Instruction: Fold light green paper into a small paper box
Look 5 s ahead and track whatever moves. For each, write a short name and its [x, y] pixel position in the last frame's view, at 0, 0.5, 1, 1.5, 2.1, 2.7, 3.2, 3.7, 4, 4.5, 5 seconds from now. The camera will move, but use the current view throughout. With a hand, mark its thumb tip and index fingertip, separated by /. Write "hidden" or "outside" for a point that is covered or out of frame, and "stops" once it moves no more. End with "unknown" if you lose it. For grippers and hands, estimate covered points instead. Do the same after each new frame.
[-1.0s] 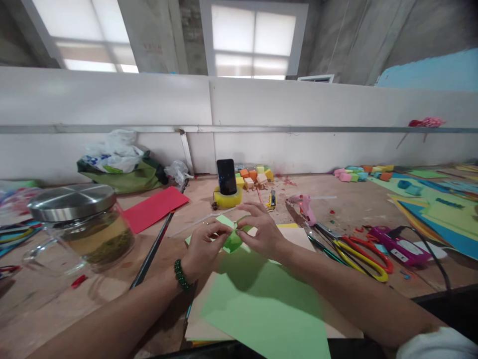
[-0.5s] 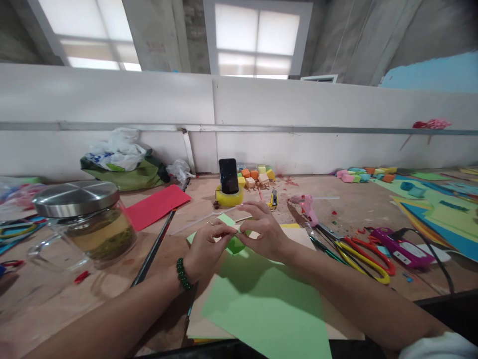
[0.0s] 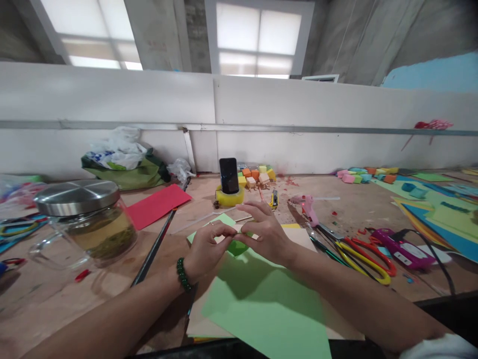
left hand: [231, 235]/[237, 237] [240, 236]/[235, 239] stops
right hand: [235, 234]/[242, 238] [240, 227]/[240, 236] [244, 228]/[238, 236] [243, 230]/[243, 235] [237, 233]/[243, 236] [237, 232]/[242, 235] [236, 236]/[241, 240] [239, 230]/[241, 237] [235, 235]/[241, 236] [235, 235]/[240, 237] [238, 233]/[239, 240]

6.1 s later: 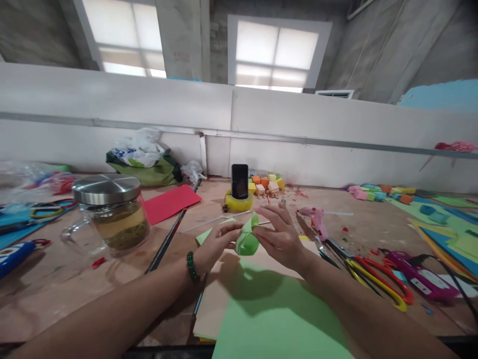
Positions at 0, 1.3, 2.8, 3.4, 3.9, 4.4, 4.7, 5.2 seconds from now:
left hand: [247, 233]/[249, 231] [241, 246]/[249, 228] [236, 246]/[244, 234] [235, 244]/[249, 232] [241, 243]/[248, 243] [241, 242]/[246, 240] [242, 244]/[243, 246] [247, 241]/[240, 249]
right hand: [258, 231]/[252, 236] [255, 233]/[256, 240] [253, 246]/[255, 254] [253, 243]/[254, 254] [253, 241]/[252, 248] [254, 240]/[252, 247] [254, 240]/[251, 246] [253, 238]/[249, 242]

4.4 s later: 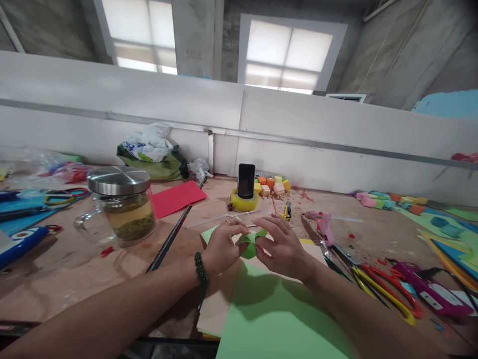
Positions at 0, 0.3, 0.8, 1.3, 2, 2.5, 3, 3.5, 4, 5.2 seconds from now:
small light green folded paper box: [249, 244] [250, 244] [251, 243] [251, 240] [252, 237] [252, 240] [253, 243] [254, 239] [252, 243] [246, 226]
left hand: [246, 241]/[252, 239] [247, 243]/[248, 245] [253, 241]/[245, 248] [254, 240]/[248, 249] [249, 241]/[241, 248] [243, 243]/[243, 247] [244, 245]/[248, 249] [251, 244]/[254, 219] [252, 240]/[259, 235] [243, 225]/[244, 234]
right hand: [260, 240]/[258, 247] [261, 240]/[257, 246] [259, 238]/[255, 242] [258, 237]/[253, 233] [262, 238]/[254, 214] [263, 240]/[251, 216] [256, 242]/[248, 226] [265, 232]/[255, 221] [265, 237]/[250, 233] [259, 223]/[259, 222]

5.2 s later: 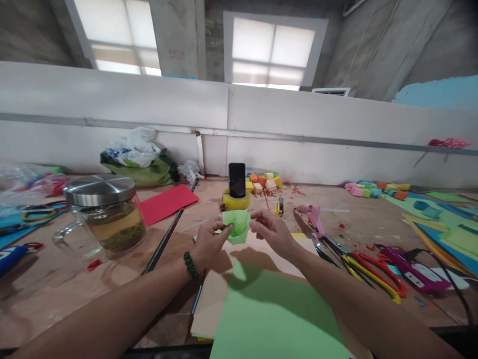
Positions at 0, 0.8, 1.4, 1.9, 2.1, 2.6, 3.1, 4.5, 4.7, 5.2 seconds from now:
small light green folded paper box: [237, 225] [239, 235] [239, 235] [240, 233] [241, 235] [241, 240] [240, 234] [243, 245] stops
left hand: [234, 225]/[235, 234] [234, 233]/[240, 241] [238, 233]/[239, 243] [236, 232]/[245, 227] [235, 234]/[248, 227] [237, 240]/[247, 244] [235, 232]/[246, 229] [234, 248]/[234, 251] stops
right hand: [249, 222]/[250, 221] [249, 235]/[247, 236] [247, 232]/[243, 231] [250, 234]/[252, 233] [248, 236]/[251, 237] [248, 235]/[243, 238] [248, 234]/[244, 224] [254, 237]/[249, 237] [250, 237]/[248, 239] [249, 241]/[252, 244]

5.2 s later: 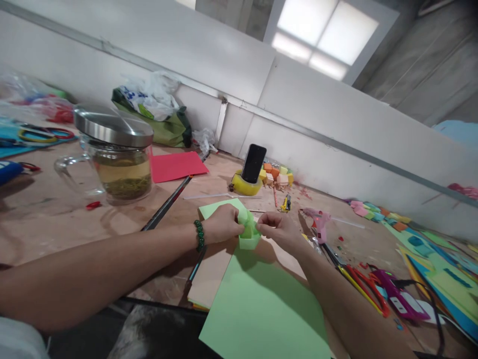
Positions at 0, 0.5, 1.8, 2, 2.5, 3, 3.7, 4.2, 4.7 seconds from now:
left hand: [239, 230]/[238, 232] [239, 232]/[238, 235] [244, 235]/[240, 242] [242, 232]/[239, 237] [242, 233]/[240, 239] [242, 230]/[237, 236] [243, 232]/[242, 239] [237, 231]/[240, 234] [238, 229]/[241, 232]
right hand: [257, 227]/[260, 231] [261, 233]/[252, 239] [257, 244]/[254, 245] [259, 241]/[253, 240] [261, 239]/[255, 241] [262, 235]/[257, 238] [260, 238]/[258, 239] [257, 232]/[258, 235] [256, 230]/[254, 227]

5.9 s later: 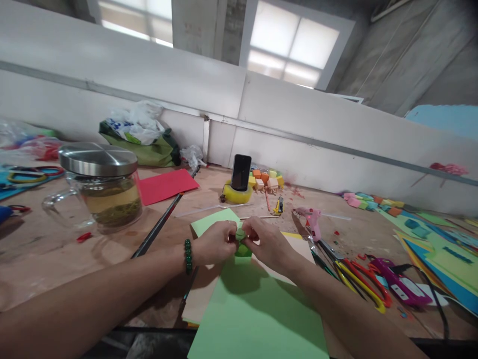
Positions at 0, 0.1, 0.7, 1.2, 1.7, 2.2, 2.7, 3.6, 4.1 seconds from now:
left hand: [229, 244]/[233, 247] [229, 245]/[233, 248] [238, 249]/[238, 253] [245, 252]/[238, 253] [244, 248]/[243, 249] [240, 246]/[244, 247] [236, 239]/[242, 240] [240, 239]/[240, 243] [233, 241]/[236, 244]
right hand: [248, 239]/[245, 235] [249, 239]/[245, 235] [244, 243]/[249, 234] [248, 241]/[251, 232] [246, 241]/[254, 235] [249, 241]/[251, 237] stops

